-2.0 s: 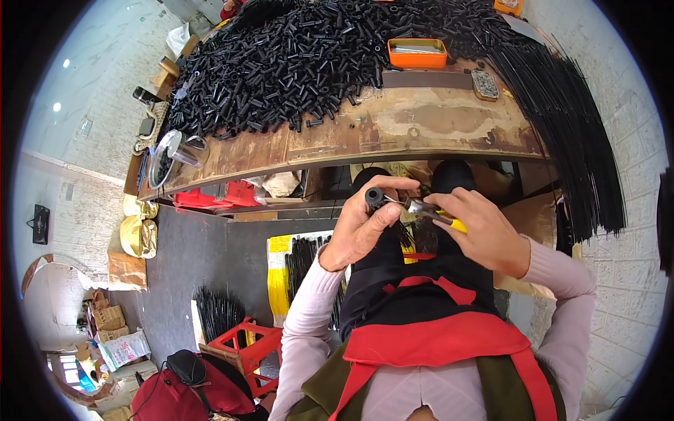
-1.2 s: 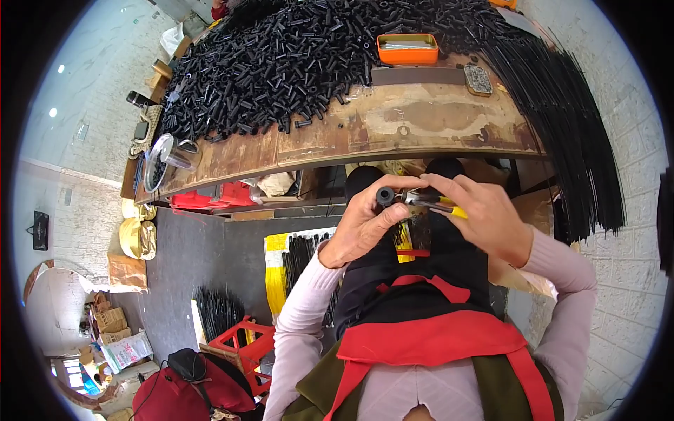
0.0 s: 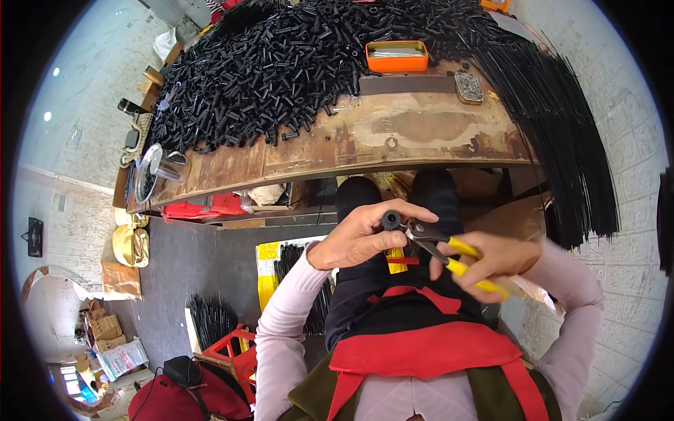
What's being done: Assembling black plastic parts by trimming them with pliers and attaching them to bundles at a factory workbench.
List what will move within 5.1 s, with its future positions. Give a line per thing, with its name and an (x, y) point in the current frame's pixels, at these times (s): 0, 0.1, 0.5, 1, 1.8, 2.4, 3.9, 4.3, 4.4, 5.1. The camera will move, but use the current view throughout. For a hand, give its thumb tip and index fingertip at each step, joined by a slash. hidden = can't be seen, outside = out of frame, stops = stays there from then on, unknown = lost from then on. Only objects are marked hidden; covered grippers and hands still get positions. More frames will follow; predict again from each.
yellow-handled pliers: (451, 253) (444, 243) (449, 257) (435, 230) (449, 203) (468, 86) (448, 208) (432, 176) (430, 171) (434, 229)
black rib bundle with plastic cap: (393, 223) (390, 216) (391, 228) (386, 215) (369, 195) (391, 166) (396, 219) (387, 211) (384, 206) (385, 204)
left hand: (408, 239)/(425, 211) (409, 228)/(422, 202) (405, 247)/(423, 224) (405, 225)/(404, 214) (393, 216)/(397, 185) (395, 155)/(410, 152) (389, 212)/(417, 190) (374, 198)/(404, 169) (371, 193)/(400, 164) (369, 192)/(398, 207)
right hand: (452, 280)/(439, 256) (452, 268)/(441, 238) (457, 279)/(439, 258) (442, 245)/(437, 236) (455, 217)/(460, 215) (472, 93)/(475, 90) (417, 219)/(414, 204) (404, 204)/(408, 190) (401, 195)/(403, 179) (433, 245)/(418, 215)

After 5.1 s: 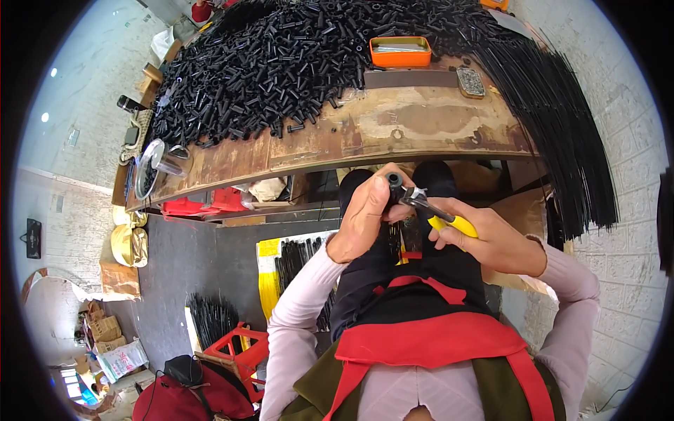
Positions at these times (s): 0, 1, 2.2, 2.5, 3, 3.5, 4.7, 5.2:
yellow-handled pliers: (442, 218) (454, 220) (453, 120) (454, 128) stops
black rib bundle with plastic cap: (396, 193) (396, 198) (318, 275) (314, 266) hidden hidden hidden hidden
bundle of thin black ribs: hidden hidden hidden hidden (558, 121) (568, 109) (424, 27) (408, 56)
left hand: (382, 180)/(407, 196) (384, 184)/(415, 198) (311, 234)/(311, 230) (317, 229)/(318, 220) (340, 201)/(346, 195) (368, 214)/(375, 208) (456, 56)/(462, 64) (400, 128)/(423, 122)
right hand: (443, 233)/(426, 205) (457, 236)/(444, 222) (468, 146)/(459, 129) (486, 167)/(489, 163) (553, 119)/(559, 118) (562, 104)/(563, 111) outside outside

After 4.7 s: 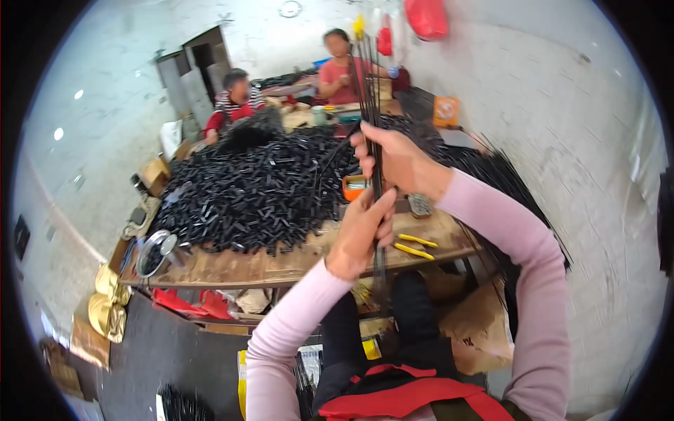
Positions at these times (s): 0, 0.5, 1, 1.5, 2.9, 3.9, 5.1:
bundle of thin black ribs: (376, 174) (365, 196) (371, 223) (355, 240) (370, 223) (348, 244) (367, 246)
left hand: (394, 192)/(400, 195) (361, 243)/(377, 238) (376, 249)/(388, 233) (360, 228)/(369, 225) (364, 219)/(385, 221) (345, 282)/(353, 279) (358, 235)/(379, 232)
right hand: (364, 130)/(358, 146) (352, 91)/(336, 104) (364, 140)/(343, 152) (365, 201)/(359, 219) (361, 173)/(343, 178) (349, 259)/(341, 258) (355, 191)/(338, 196)

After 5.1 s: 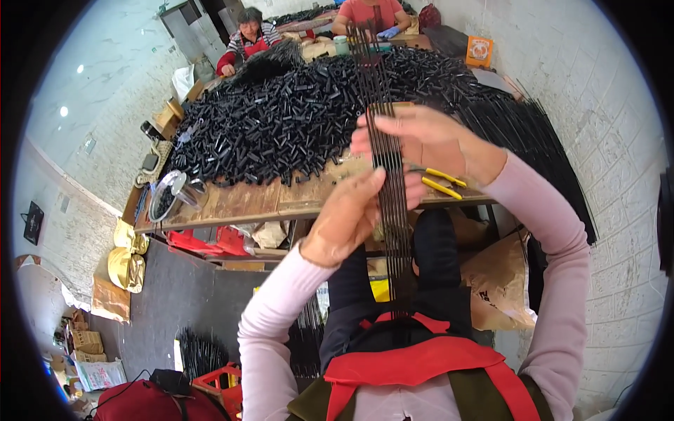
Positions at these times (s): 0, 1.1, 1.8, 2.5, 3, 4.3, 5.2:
bundle of thin black ribs: (390, 179) (379, 179) (381, 170) (380, 154) (378, 163) (375, 164) (373, 168)
left hand: (381, 165)/(404, 164) (351, 173)/(359, 169) (382, 167)/(384, 156) (387, 169)/(393, 153) (383, 153)/(387, 141) (375, 148)/(380, 139) (374, 152)/(380, 141)
right hand: (378, 115)/(359, 121) (377, 202)/(371, 196) (395, 191)/(386, 176) (396, 112)/(396, 112) (414, 140)/(398, 125) (427, 152)/(411, 130) (410, 147)/(402, 134)

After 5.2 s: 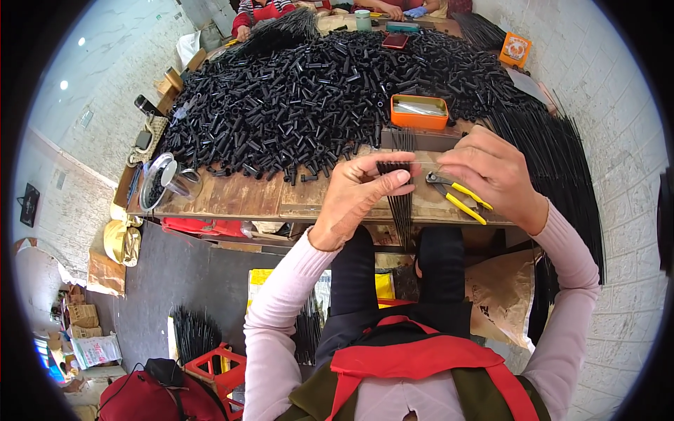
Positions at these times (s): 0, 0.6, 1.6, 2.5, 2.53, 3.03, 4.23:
thin silver wire: (424, 163) (426, 165) (418, 164) (392, 182) (394, 183) (427, 242) (399, 235)
left hand: (403, 173)/(410, 157) (403, 171)/(414, 156) (402, 175)/(413, 159) (397, 227)/(404, 181) (402, 230)/(408, 182) (409, 233)/(427, 196) (417, 231)/(425, 193)
right hand: (449, 174)/(444, 159) (455, 174)/(447, 159) (439, 170)/(442, 162) (457, 150)/(450, 145) (454, 148)/(449, 145) (423, 105)/(424, 106) (426, 137)/(418, 131)

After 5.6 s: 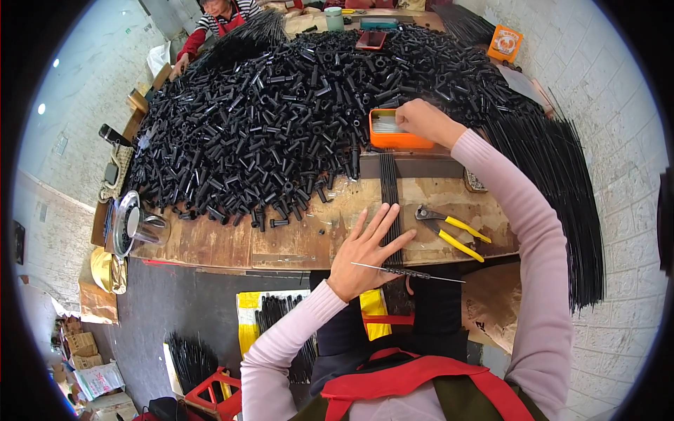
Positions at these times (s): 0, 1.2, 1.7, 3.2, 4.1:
bundle of thin black ribs: (392, 225) (389, 256) (389, 256) (392, 253) (478, 202)
thin silver wire: (409, 273) (394, 344) (394, 347) (402, 336) hidden
left hand: (404, 274)/(415, 232) (395, 271)/(407, 239) (385, 264)/(412, 240) (382, 265)/(415, 238) (436, 248)/(450, 259)
right hand: (401, 122)/(399, 118) (411, 157)/(400, 152) (412, 157)/(401, 153) (403, 151)/(395, 146) (516, 108)/(471, 120)

